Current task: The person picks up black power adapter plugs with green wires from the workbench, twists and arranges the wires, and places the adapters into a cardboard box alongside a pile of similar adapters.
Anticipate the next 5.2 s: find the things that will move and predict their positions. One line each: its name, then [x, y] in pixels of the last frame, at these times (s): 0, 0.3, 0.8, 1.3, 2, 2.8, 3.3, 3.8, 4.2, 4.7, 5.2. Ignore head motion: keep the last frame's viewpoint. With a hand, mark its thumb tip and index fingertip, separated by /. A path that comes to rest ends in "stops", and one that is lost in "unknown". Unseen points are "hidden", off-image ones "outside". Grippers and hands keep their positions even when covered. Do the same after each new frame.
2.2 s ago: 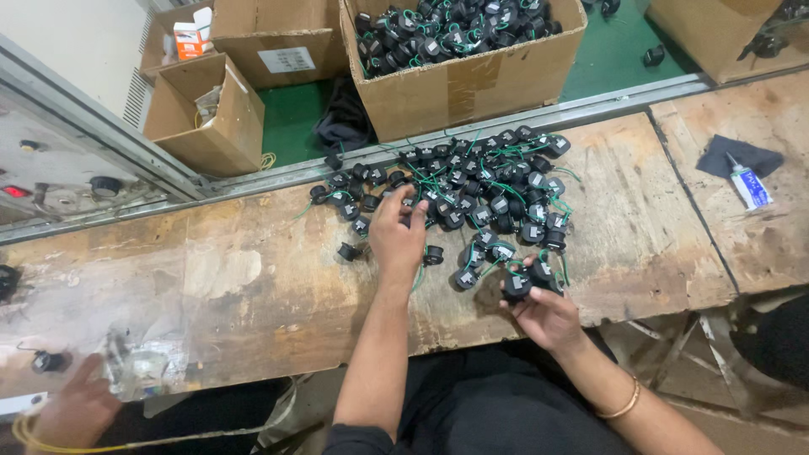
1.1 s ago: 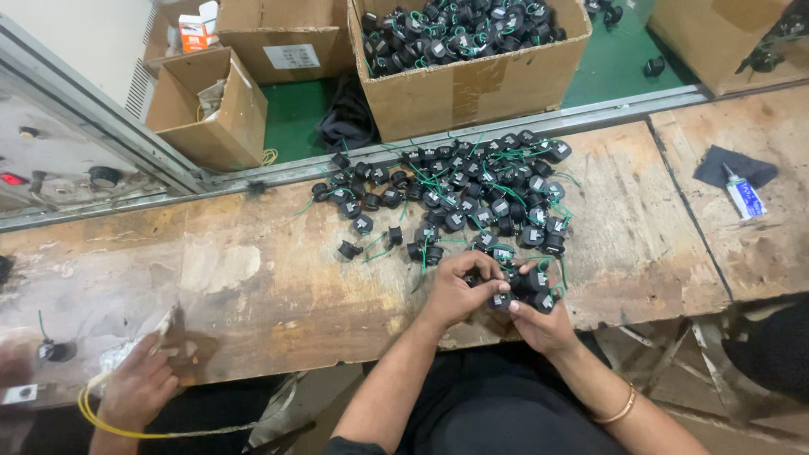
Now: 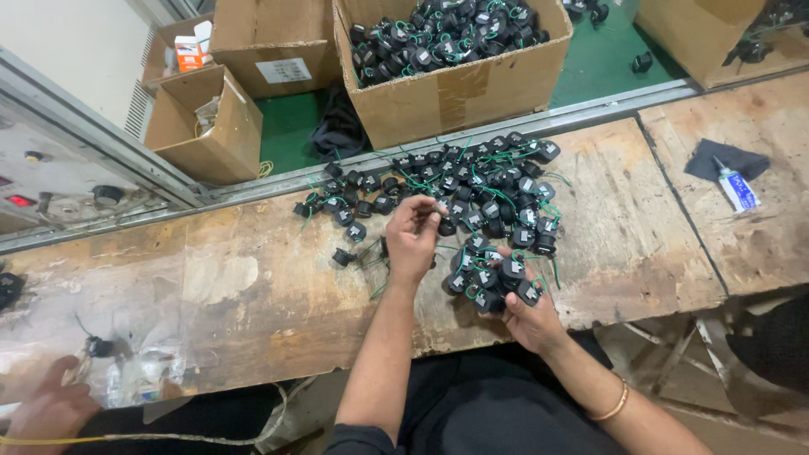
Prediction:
bunch of black adapters with green wires: [508, 284] [504, 284] [511, 284] [513, 284] [528, 247] hidden hidden hidden hidden hidden hidden
bunch of black adapters with green wires: hidden hidden hidden hidden hidden hidden [486, 293] [495, 302] [510, 288] [506, 305] [504, 295]
left hand: [443, 218]/[440, 205] [475, 257]/[481, 249] [498, 291]/[495, 281] [489, 270]/[480, 259] [421, 243]/[439, 239] [412, 215]/[416, 209] [475, 266]/[484, 266] [480, 266]/[487, 258] [495, 289]/[496, 280] [457, 243]/[449, 237] [454, 243]/[454, 226]
right hand: [508, 294]/[501, 246] [503, 301]/[499, 248] [491, 294]/[502, 251] [502, 302]/[505, 251] [511, 275]/[524, 220] [479, 70]/[483, 52] [482, 325]/[486, 270] [480, 315]/[475, 290] [494, 295]/[502, 279] [480, 307]/[494, 295] [483, 300]/[495, 266]

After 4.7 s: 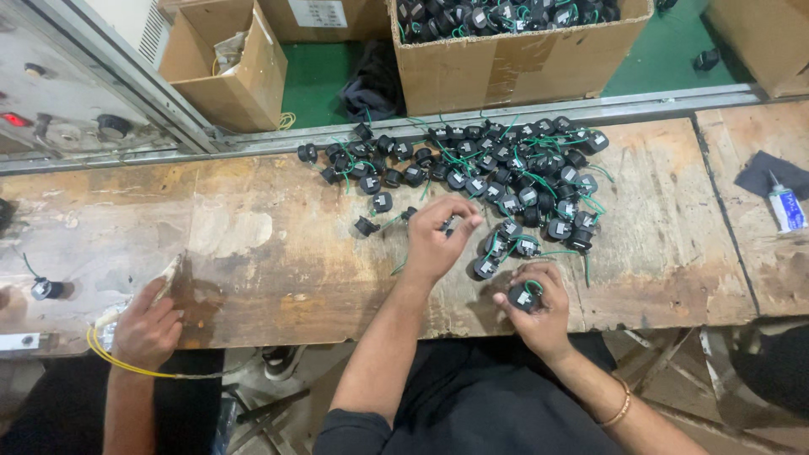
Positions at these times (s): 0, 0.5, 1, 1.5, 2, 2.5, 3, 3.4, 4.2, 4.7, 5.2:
bunch of black adapters with green wires: [525, 296] [524, 286] [514, 291] [520, 284] [525, 286] [514, 299] [504, 303] [510, 302] [502, 299] [522, 286] [514, 287]
left hand: [485, 226]/[477, 219] [482, 226]/[485, 209] [519, 272]/[527, 258] [521, 272]/[513, 261] [435, 194]/[429, 187] [395, 158]/[367, 113] [452, 216]/[449, 179] [440, 214]/[444, 199] [511, 277]/[519, 257] [500, 283]/[502, 272] [500, 272]/[500, 252]
right hand: [497, 295]/[514, 285] [500, 288]/[518, 255] [493, 298]/[503, 282] [504, 289]/[517, 261] [504, 290]/[516, 272] [497, 300]/[493, 283] [487, 306]/[483, 292] [492, 304]/[489, 290] [483, 315]/[491, 278] [507, 294]/[514, 270] [498, 298]/[509, 273]

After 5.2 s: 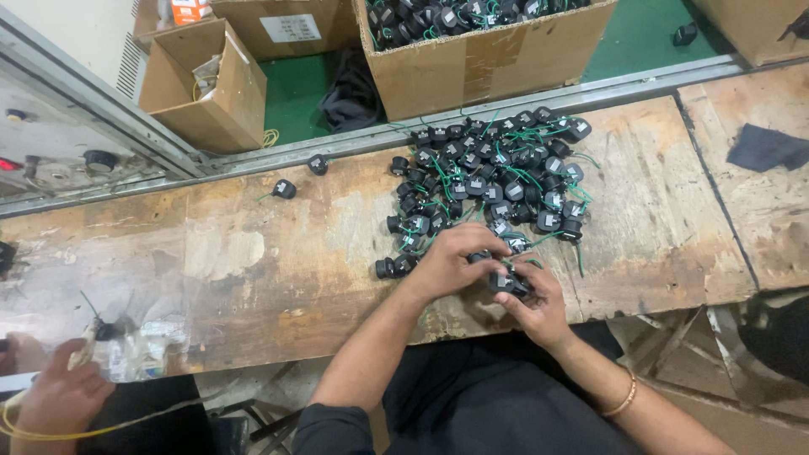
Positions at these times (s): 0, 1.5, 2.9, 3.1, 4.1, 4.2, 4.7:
bunch of black adapters with green wires: [509, 283] [532, 288] [529, 280] [532, 274] [527, 285] [526, 283] [522, 281]
left hand: [493, 270]/[491, 249] [505, 291]/[501, 273] [414, 208]/[421, 201] [414, 202]/[419, 191] [503, 281]/[491, 263] [506, 281]/[491, 265] [482, 293]/[478, 270]
right hand: [496, 295]/[505, 269] [521, 284]/[514, 272] [528, 291]/[510, 269] [538, 278]/[516, 254] [510, 299]/[509, 267] stops

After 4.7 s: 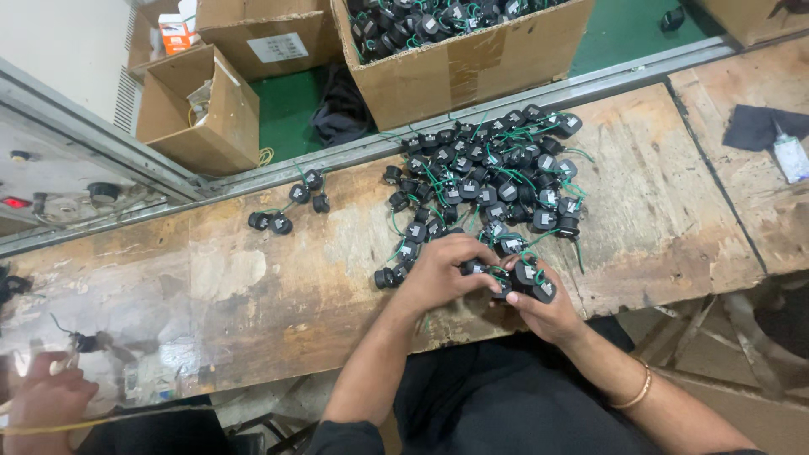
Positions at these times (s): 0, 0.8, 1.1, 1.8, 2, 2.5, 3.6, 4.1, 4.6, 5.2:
bunch of black adapters with green wires: [523, 281] [524, 269] [525, 267] [518, 280] [517, 280] [517, 283] [508, 279] stops
black adapter with green wire: hidden hidden hidden [368, 296] [368, 296] hidden [401, 300] [392, 277] stops
left hand: [484, 296]/[478, 273] [369, 283]/[369, 273] [398, 272]/[404, 267] [487, 290]/[488, 281] [496, 299]/[479, 289] [404, 300]/[399, 290] [417, 295]/[408, 276] [372, 308]/[376, 280] [388, 302]/[395, 291] [479, 282]/[489, 273]
right hand: [509, 296]/[509, 266] [531, 268]/[519, 243] [531, 271]/[519, 242] [512, 289]/[511, 257] [503, 292]/[509, 260] [514, 290]/[512, 257] [514, 290]/[491, 248] [513, 289]/[489, 246] [513, 290]/[485, 247] [506, 304]/[489, 257]

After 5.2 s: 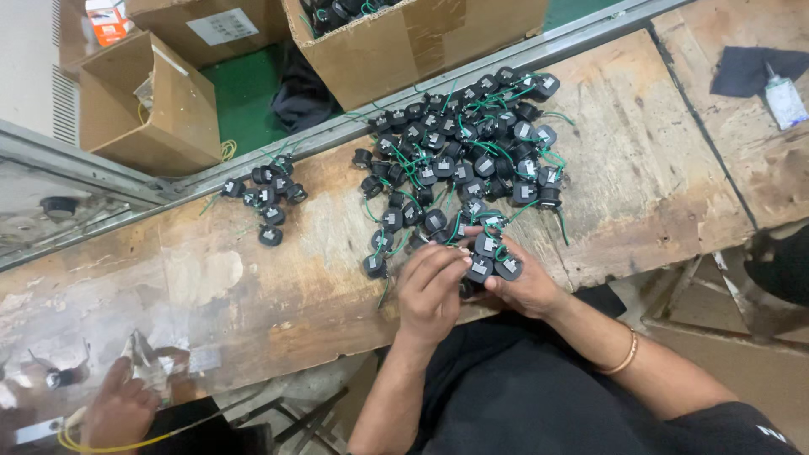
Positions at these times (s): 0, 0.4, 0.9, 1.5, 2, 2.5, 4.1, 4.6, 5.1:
black adapter with green wire: [374, 265] [374, 265] [377, 276] [381, 290] [482, 277] [477, 266] hidden hidden hidden
black adapter with green wire: [382, 240] [382, 240] [382, 240] [382, 240] [382, 240] [382, 240] [380, 255] [477, 284] [469, 293]
left hand: [461, 264]/[470, 254] [464, 267]/[445, 271] [392, 283]/[399, 265] [369, 279]/[366, 253] [473, 267]/[473, 255] [473, 278]/[461, 271] [374, 260]/[373, 246] [439, 273]/[446, 268] [471, 275]/[454, 275]
right hand: [492, 283]/[473, 234] [473, 294]/[472, 242] [484, 292]/[473, 236] [494, 289]/[475, 229] [497, 285]/[475, 230] [489, 283]/[474, 229] [429, 9]/outside [465, 299]/[453, 265] [463, 305]/[460, 281]

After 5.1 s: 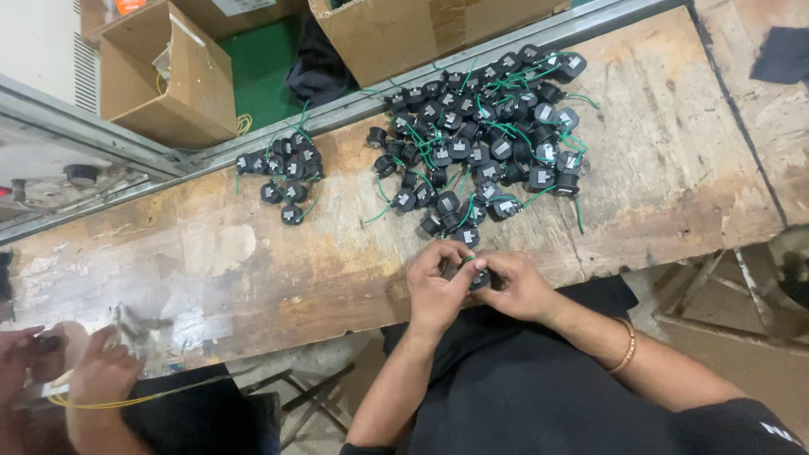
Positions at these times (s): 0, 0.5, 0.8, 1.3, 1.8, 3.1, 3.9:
black adapter with green wire: [478, 277] [470, 272] [472, 277] [479, 247] hidden hidden hidden
left hand: [481, 260]/[463, 259] [465, 290]/[477, 280] [458, 297]/[461, 291] [384, 271]/[380, 273] [366, 253]/[351, 242] [375, 235]/[362, 215] [390, 199]/[390, 189]
right hand: [472, 289]/[470, 265] [478, 288]/[464, 265] [478, 294]/[470, 277] [490, 260]/[475, 236] [455, 185]/[437, 157] outside [480, 289]/[466, 272]

